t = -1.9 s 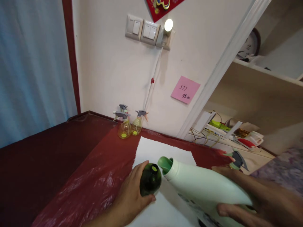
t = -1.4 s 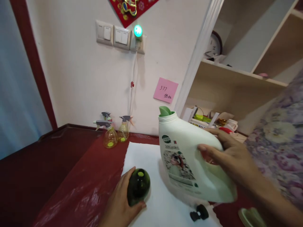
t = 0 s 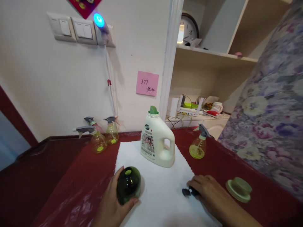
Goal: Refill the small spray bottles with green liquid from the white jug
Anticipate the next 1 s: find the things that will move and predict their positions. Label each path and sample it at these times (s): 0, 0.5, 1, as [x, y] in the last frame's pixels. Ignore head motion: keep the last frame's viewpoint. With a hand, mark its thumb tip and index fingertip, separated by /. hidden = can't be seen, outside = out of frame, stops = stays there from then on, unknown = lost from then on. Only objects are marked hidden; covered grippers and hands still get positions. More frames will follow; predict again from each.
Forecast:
black pump head with tube: [190, 191] [156, 142] [130, 170]
left hand: [132, 193]/[122, 169] [134, 198]/[123, 171] [134, 204]/[125, 171]
right hand: [200, 194]/[188, 191] [148, 152]/[149, 138] [124, 178]/[125, 167]

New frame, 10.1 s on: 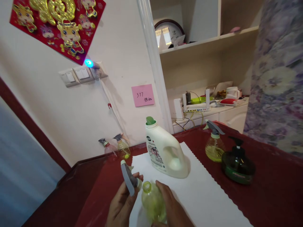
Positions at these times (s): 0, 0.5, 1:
grey spray trigger head with tube: [130, 179] [103, 175] [79, 168]
left hand: [135, 186]/[135, 175] [113, 180]/[112, 169] [90, 170]/[91, 163]

